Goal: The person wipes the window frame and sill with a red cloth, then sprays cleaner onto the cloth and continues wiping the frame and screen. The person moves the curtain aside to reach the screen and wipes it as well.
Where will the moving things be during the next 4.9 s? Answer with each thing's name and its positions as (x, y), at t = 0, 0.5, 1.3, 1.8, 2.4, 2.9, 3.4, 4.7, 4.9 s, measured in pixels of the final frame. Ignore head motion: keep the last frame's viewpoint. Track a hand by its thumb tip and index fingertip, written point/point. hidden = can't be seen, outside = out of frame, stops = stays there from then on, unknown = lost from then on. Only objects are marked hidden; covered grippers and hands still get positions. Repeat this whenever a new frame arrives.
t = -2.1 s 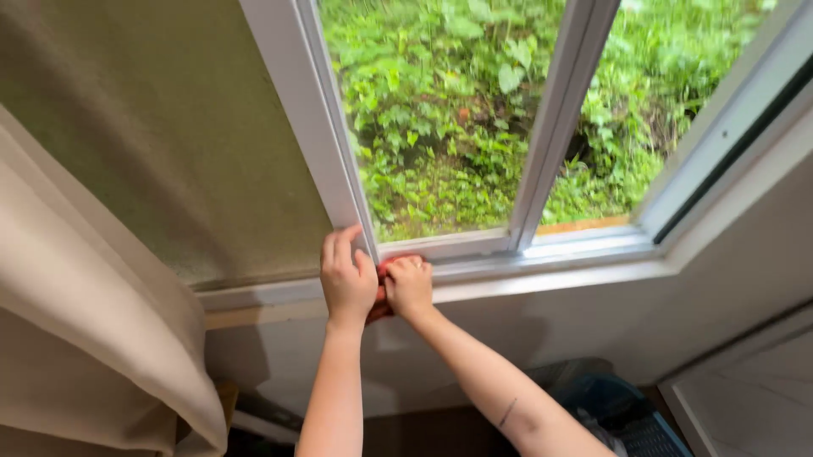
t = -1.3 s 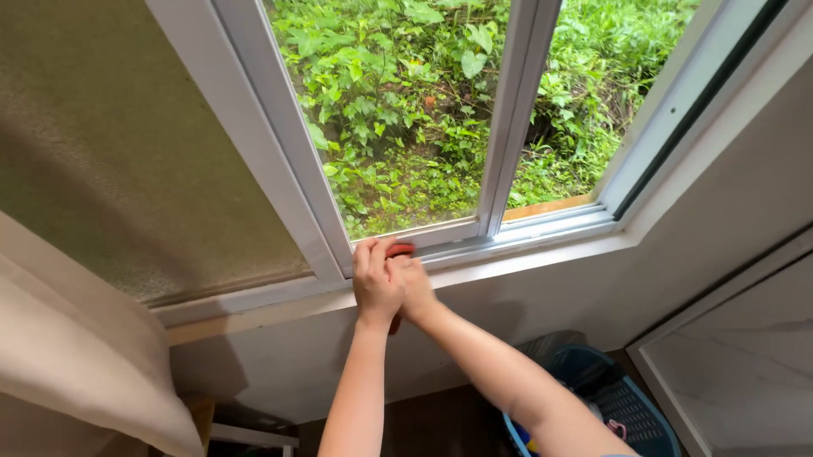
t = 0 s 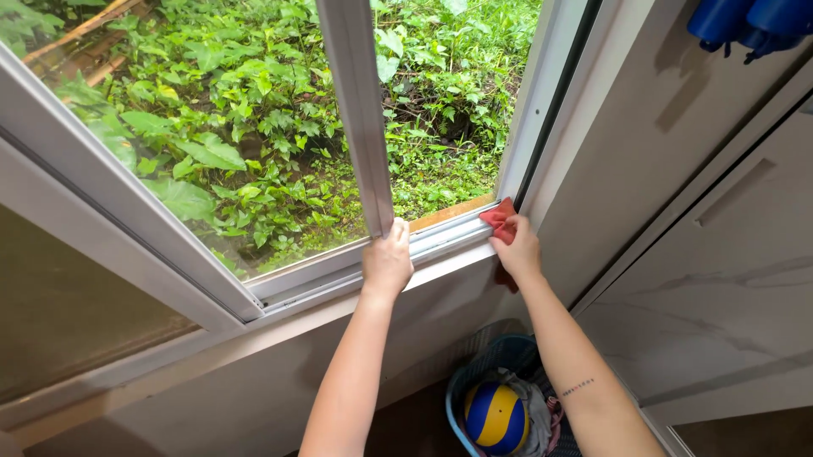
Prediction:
red cloth: (502, 228) (455, 255) (450, 278) (477, 276) (462, 272) (448, 258) (438, 257) (481, 267) (452, 274)
white-framed sliding window pane: (241, 142) (126, 154) (136, 139) (165, 113) stops
left hand: (400, 248)/(404, 223) (326, 275)/(328, 252) (351, 277)/(359, 246) (349, 281)/(349, 265) (343, 281)/(339, 280) stops
right hand: (494, 237)/(509, 222) (394, 246)/(385, 246) (447, 238)/(439, 236) (486, 238)/(484, 231) (484, 233)/(481, 230) (462, 238)/(456, 239) (442, 249)/(442, 250) (442, 251)/(436, 257) (469, 238)/(460, 237)

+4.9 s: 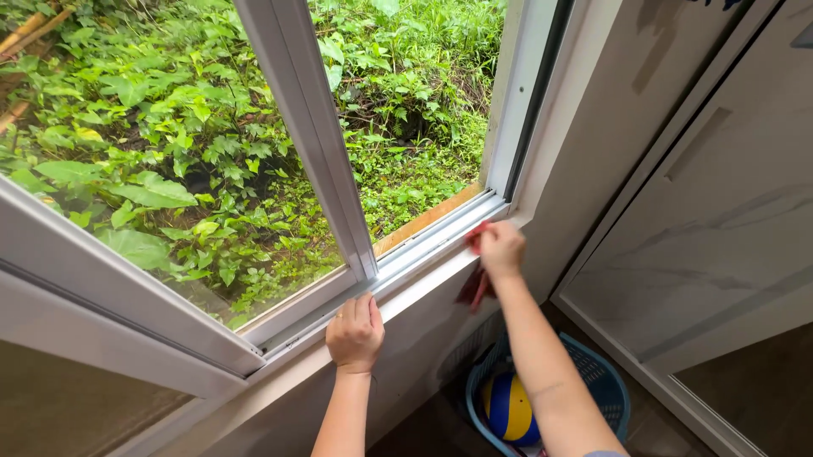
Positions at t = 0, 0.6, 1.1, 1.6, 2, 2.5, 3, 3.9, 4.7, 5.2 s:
red cloth: (478, 269) (489, 268) (481, 236) (487, 273) (519, 232) (487, 279) (474, 291) (474, 294) (465, 314) (480, 277)
right hand: (488, 229)/(479, 230) (502, 229)/(494, 226) (480, 244)/(478, 241) (443, 280)/(434, 278) (519, 216)/(516, 209) (506, 221)/(504, 220) (483, 257)/(477, 249) (473, 268)/(461, 258) (453, 276)/(448, 270) (480, 238)/(476, 232)

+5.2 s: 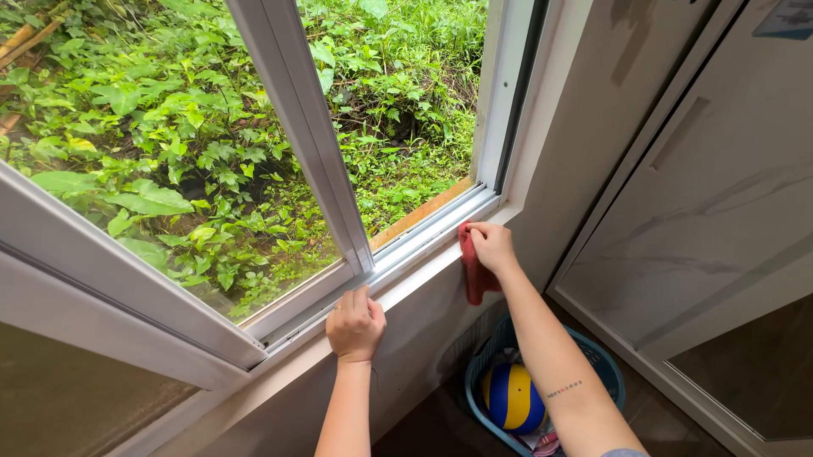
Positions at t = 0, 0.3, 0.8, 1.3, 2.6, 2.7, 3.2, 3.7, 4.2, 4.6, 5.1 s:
red cloth: (474, 267) (462, 283) (457, 281) (459, 273) (447, 287) (445, 307) (434, 300) (439, 295) (460, 275) (464, 278) (461, 288)
right hand: (472, 229)/(468, 224) (449, 243)/(449, 237) (444, 246)/(448, 238) (464, 228)/(464, 222) (446, 241)/(449, 241) (428, 258)/(430, 258) (417, 263)/(423, 265) (455, 241)/(456, 242) (469, 222)/(471, 223) (459, 233)/(461, 231) (448, 243)/(451, 246)

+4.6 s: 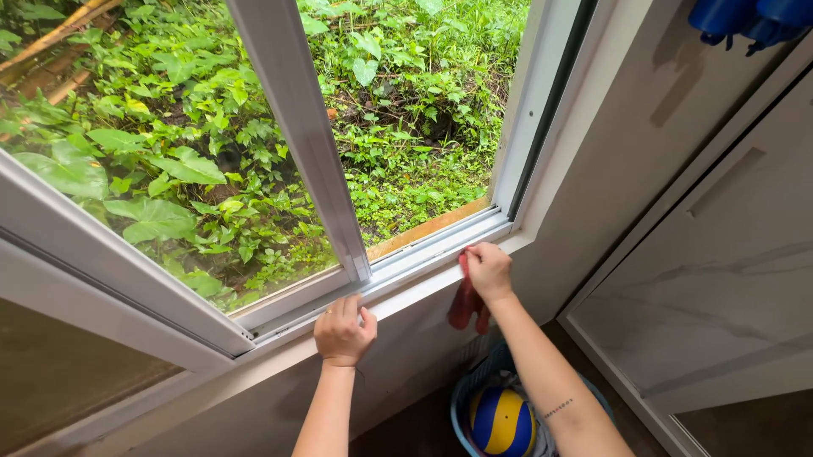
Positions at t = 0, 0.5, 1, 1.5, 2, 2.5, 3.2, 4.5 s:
red cloth: (466, 297) (462, 306) (467, 294) (465, 297) (478, 293) (482, 289) (471, 301) (480, 291)
right hand: (469, 251)/(471, 249) (455, 259)/(458, 262) (455, 261)/(457, 262) (475, 251)/(478, 253) (498, 239)/(499, 240) (505, 234)/(503, 238) (479, 252)/(480, 251) (495, 239)/(499, 242)

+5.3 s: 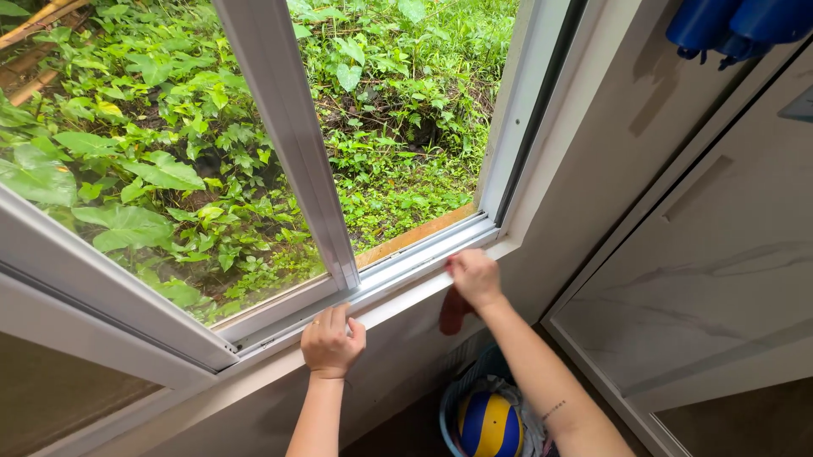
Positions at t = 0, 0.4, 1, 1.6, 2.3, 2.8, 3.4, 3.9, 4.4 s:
red cloth: (453, 307) (480, 291) (498, 299) (415, 311) (470, 287) (479, 245) (438, 295) (462, 262) (460, 260)
right hand: (453, 263)/(455, 269) (492, 251)/(498, 243) (506, 254)/(511, 242) (434, 292)/(428, 275) (492, 240)/(492, 225) (470, 263)/(473, 250) (459, 280)/(439, 270) (464, 277)/(461, 277) (454, 274)/(466, 265)

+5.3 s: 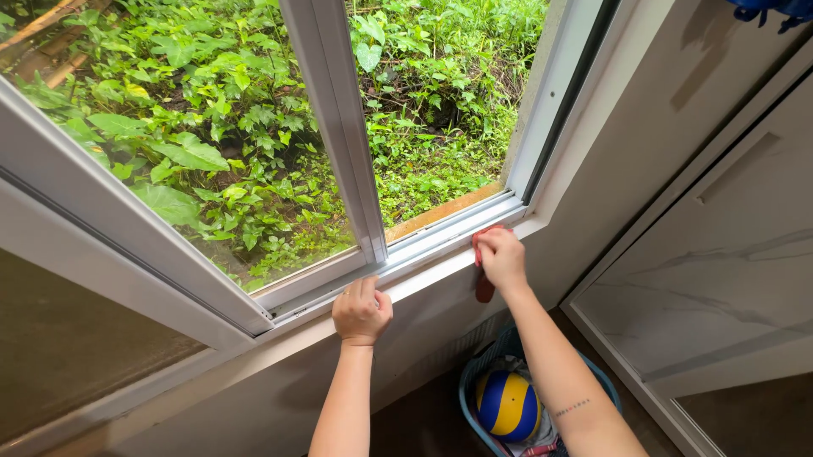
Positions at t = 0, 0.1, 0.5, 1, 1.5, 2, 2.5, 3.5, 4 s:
red cloth: (483, 267) (485, 270) (430, 299) (444, 293) (445, 289) (462, 248) (500, 256) (475, 284) (496, 269)
right hand: (481, 242)/(481, 238) (482, 237)/(484, 233) (435, 256)/(433, 258) (459, 247)/(458, 249) (473, 239)/(472, 239) (445, 252)/(444, 253) (462, 251)/(462, 251) (501, 228)/(499, 230) (514, 222)/(509, 225)

